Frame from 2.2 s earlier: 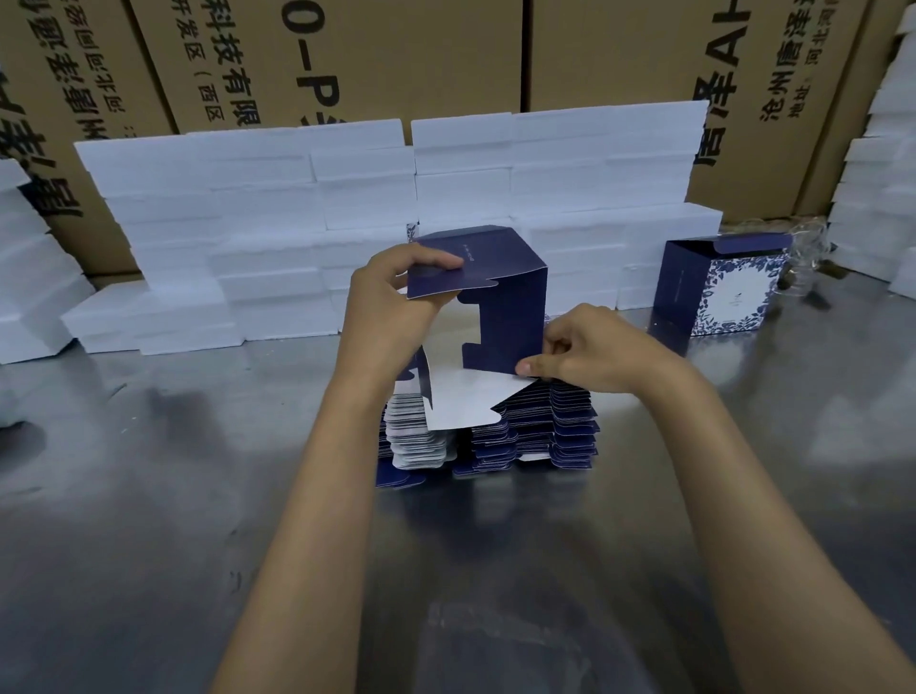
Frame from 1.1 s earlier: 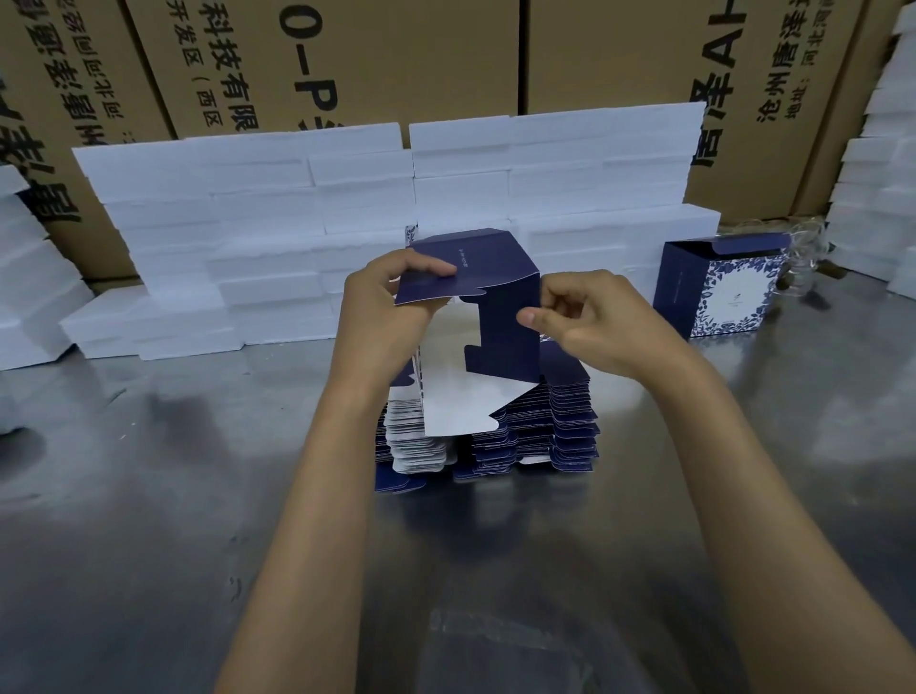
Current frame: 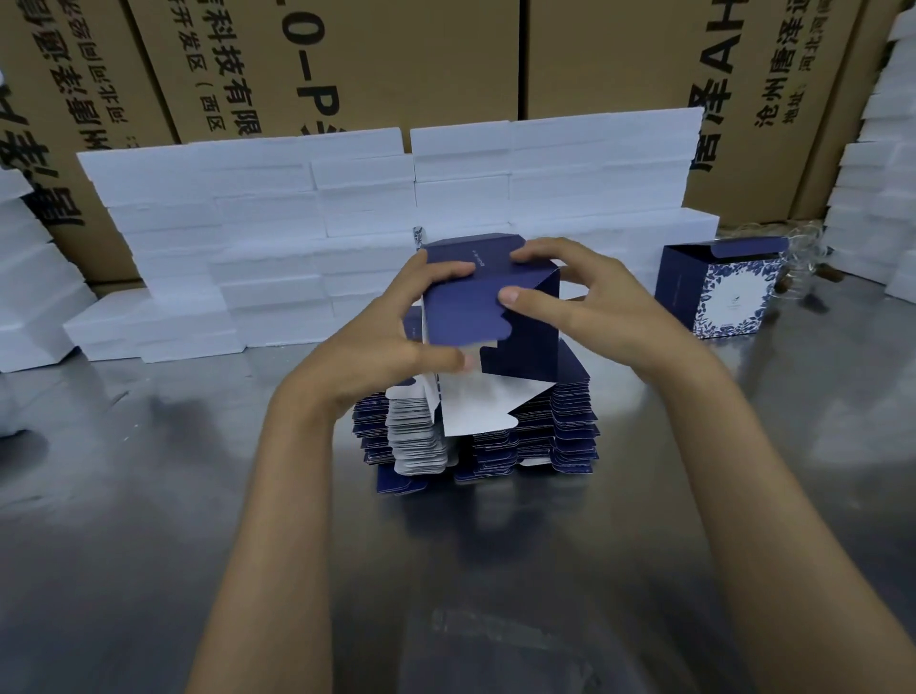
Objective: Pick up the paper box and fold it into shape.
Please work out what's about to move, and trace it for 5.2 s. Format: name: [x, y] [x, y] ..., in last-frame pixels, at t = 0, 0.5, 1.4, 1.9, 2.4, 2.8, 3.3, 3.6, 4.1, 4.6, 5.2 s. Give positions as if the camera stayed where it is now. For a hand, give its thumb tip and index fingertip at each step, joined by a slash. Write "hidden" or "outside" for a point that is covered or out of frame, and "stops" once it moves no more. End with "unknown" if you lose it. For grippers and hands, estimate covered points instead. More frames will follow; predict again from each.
navy floral paper box: [488, 326] [492, 325] [495, 325] [483, 266] [480, 265] [509, 294] [501, 316] [494, 320] [500, 319] [496, 315] [497, 310]
left hand: [481, 360]/[484, 266] [482, 284]/[485, 262] [469, 288]/[465, 258] [409, 260]/[408, 232] [493, 341]/[466, 300] [496, 361]/[485, 380] [481, 275]/[476, 253] [476, 287]/[479, 274] [479, 291]/[480, 266] [468, 293]/[461, 255] [469, 287]/[468, 254]
right hand: [505, 292]/[510, 263] [498, 291]/[496, 267] [516, 283]/[512, 265] [583, 229]/[576, 204] [549, 243]/[540, 227] [545, 274]/[548, 242] [514, 288]/[508, 250] [500, 284]/[497, 268] [521, 283]/[515, 259] [542, 267]/[532, 234] [500, 319]/[516, 265]

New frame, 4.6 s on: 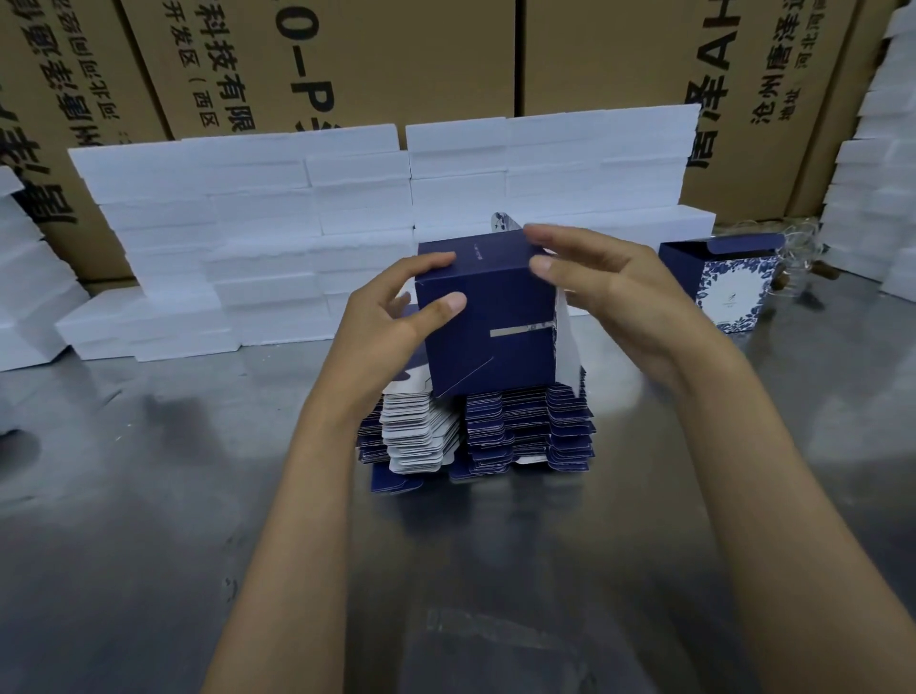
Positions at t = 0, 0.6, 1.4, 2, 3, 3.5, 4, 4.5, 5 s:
navy floral paper box: [491, 312] [492, 308] [497, 304] [487, 239] [577, 548] [577, 541] [584, 568] [586, 554] [581, 538]
left hand: [462, 290]/[456, 251] [464, 284]/[462, 251] [428, 235]/[421, 215] [507, 276]/[390, 196] [512, 487]/[465, 543] [497, 475]/[464, 543] [482, 490]/[449, 559] [490, 465]/[453, 525] [497, 423]/[470, 479]
right hand: [537, 264]/[527, 231] [496, 316]/[512, 262] [510, 277]/[514, 264] [580, 297]/[545, 268] [637, 436]/[569, 454] [623, 451]/[577, 442] [668, 610]/[642, 425] [614, 535]/[632, 430] [610, 532]/[630, 427]

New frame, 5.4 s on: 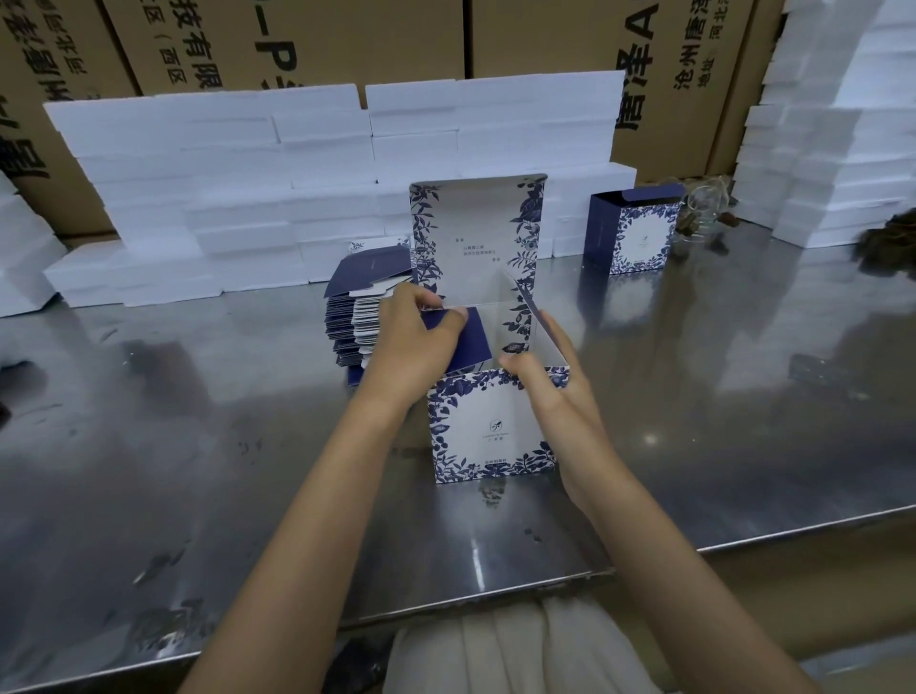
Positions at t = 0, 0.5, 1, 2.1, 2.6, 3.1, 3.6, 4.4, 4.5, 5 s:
left hand: [459, 302]/[443, 302] [464, 322]/[450, 305] [463, 331]/[447, 310] [465, 335]/[454, 317] [394, 266]/[444, 271] [460, 317]/[464, 301] [471, 304]/[478, 312] [457, 300]/[442, 315] [454, 300]/[443, 314] [447, 295]/[451, 306]
right hand: [498, 358]/[528, 306] [527, 347]/[577, 373] [525, 330]/[579, 342] [518, 305]/[553, 323] [567, 232]/[530, 272] [494, 303]/[493, 297] [478, 309]/[475, 315] [495, 308]/[504, 314] [505, 302]/[510, 311] [516, 302]/[506, 306]

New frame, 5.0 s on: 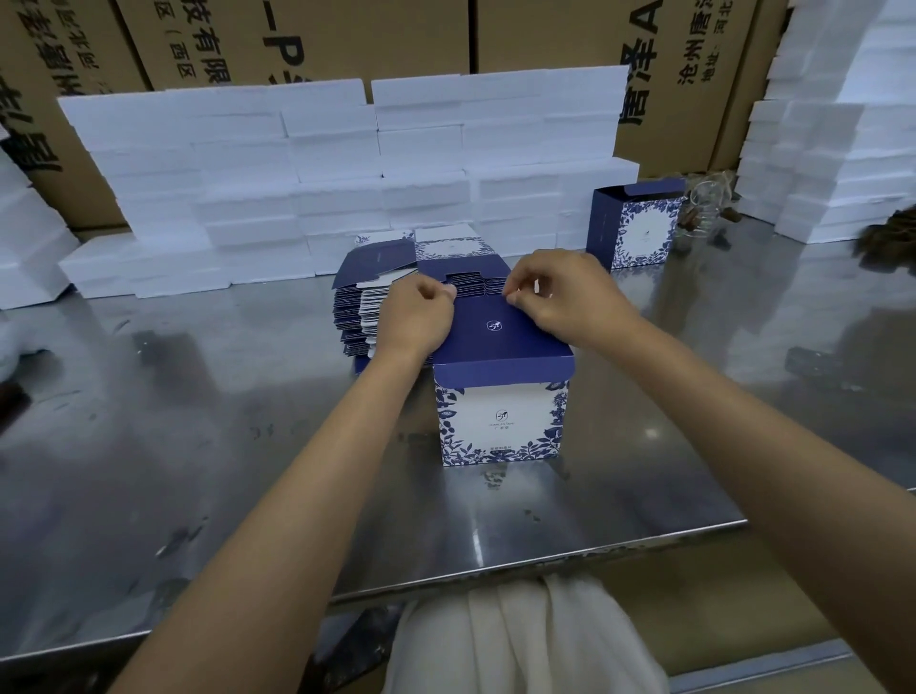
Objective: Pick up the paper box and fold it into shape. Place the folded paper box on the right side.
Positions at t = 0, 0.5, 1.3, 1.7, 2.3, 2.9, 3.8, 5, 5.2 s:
navy floral paper box: [501, 378] [502, 385] [502, 381] [502, 376] [526, 371] [659, 295] [668, 239] stops
left hand: [449, 286]/[453, 296] [502, 334]/[487, 330] [498, 374]/[499, 354] [495, 369]/[491, 351] [493, 367]/[500, 349] [656, 283]/[659, 264] [679, 228]/[679, 212] [486, 261]/[492, 223] [406, 263]/[405, 231]
right hand: [516, 292]/[506, 296] [506, 370]/[497, 338] [511, 375]/[509, 355] [517, 371]/[511, 348] [553, 360]/[549, 340] [692, 286]/[697, 271] [694, 256]/[704, 215] [518, 272]/[538, 259] [495, 271]/[507, 281]

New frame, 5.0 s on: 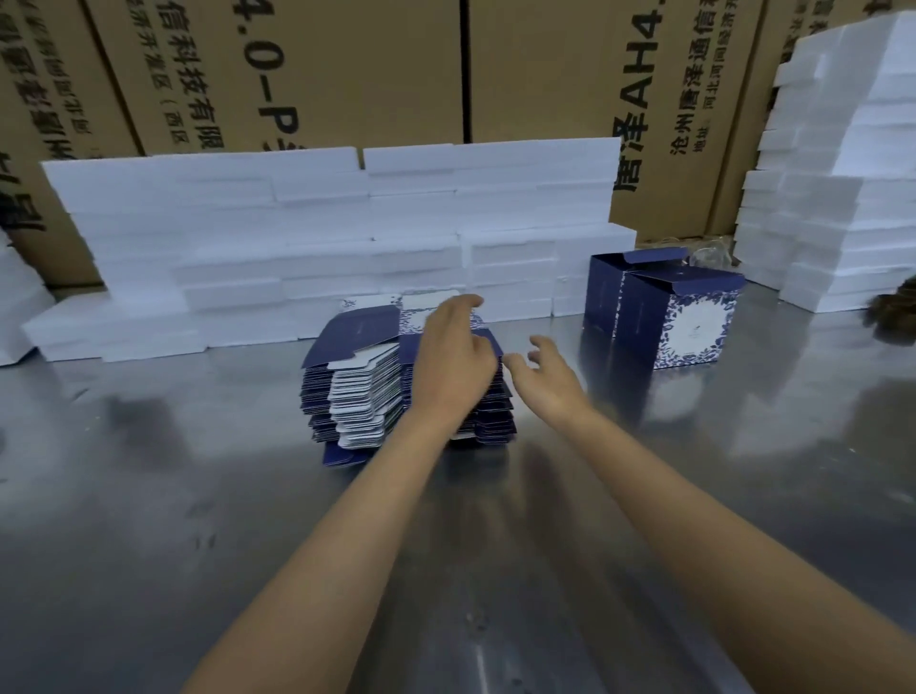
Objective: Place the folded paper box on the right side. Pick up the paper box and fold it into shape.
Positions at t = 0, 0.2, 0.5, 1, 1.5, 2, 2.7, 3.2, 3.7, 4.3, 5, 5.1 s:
navy floral paper box: [398, 326] [398, 326] [396, 328] [402, 320] [519, 325] [511, 333] [470, 372] [479, 403] [453, 362] [480, 350] [447, 343] [446, 341]
left hand: [470, 341]/[477, 299] [382, 341]/[383, 306] [349, 354]/[314, 365] [373, 346]/[328, 304] [418, 377]/[468, 306] [427, 354]/[406, 324] [387, 354]/[394, 341] [385, 348]/[406, 352] [373, 345]/[371, 348] [461, 373]/[428, 303] [428, 349]/[403, 296] [429, 351]/[404, 297]
right hand: [506, 351]/[529, 334] [482, 349]/[496, 356] [457, 342]/[465, 345] [484, 324]/[488, 334] [609, 316]/[530, 354] [569, 352]/[558, 344] [533, 377]/[520, 375] [553, 364]/[532, 358] [533, 383]/[516, 383] [585, 340]/[508, 346] [469, 385]/[500, 336] [466, 391]/[490, 339]

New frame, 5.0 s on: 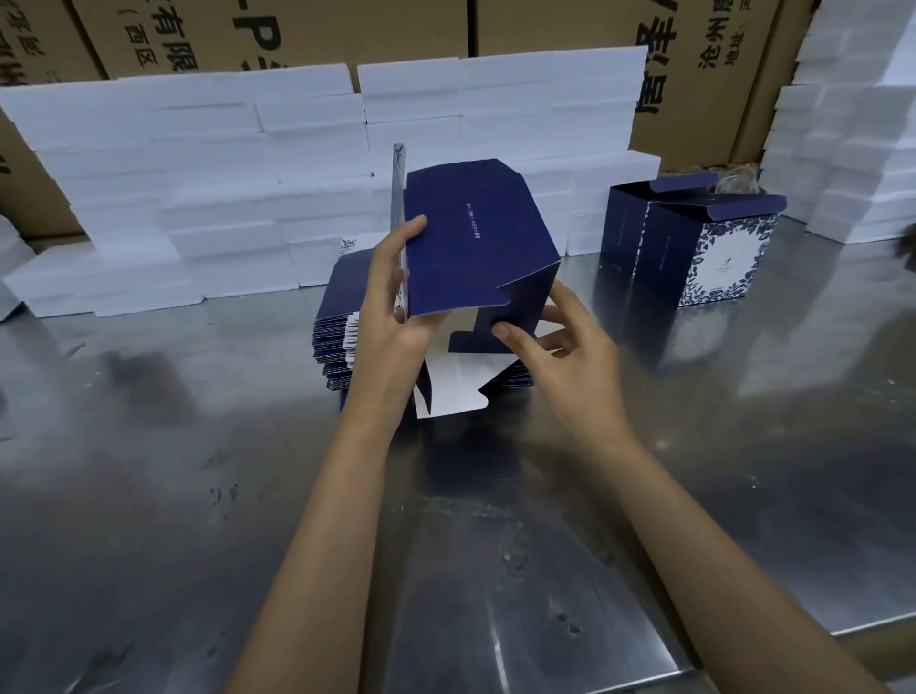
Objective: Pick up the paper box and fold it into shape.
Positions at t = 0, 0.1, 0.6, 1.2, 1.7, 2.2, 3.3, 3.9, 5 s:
navy floral paper box: [472, 279] [470, 278] [459, 282] [449, 284] [530, 281] [637, 377] [630, 383] [636, 390] [611, 348]
left hand: [463, 279]/[428, 222] [462, 282]/[429, 223] [448, 301]/[439, 254] [437, 297]/[428, 247] [516, 284]/[507, 241] [593, 376]/[618, 327] [606, 363]/[618, 336] [610, 367]/[613, 344] [598, 443]/[594, 438]
right hand: [501, 322]/[533, 269] [497, 329]/[523, 272] [494, 344]/[526, 355] [500, 314]/[562, 332] [578, 312]/[645, 344] [705, 376]/[743, 391] [634, 374]/[637, 346] [651, 376]/[653, 349] [655, 347]/[654, 290]

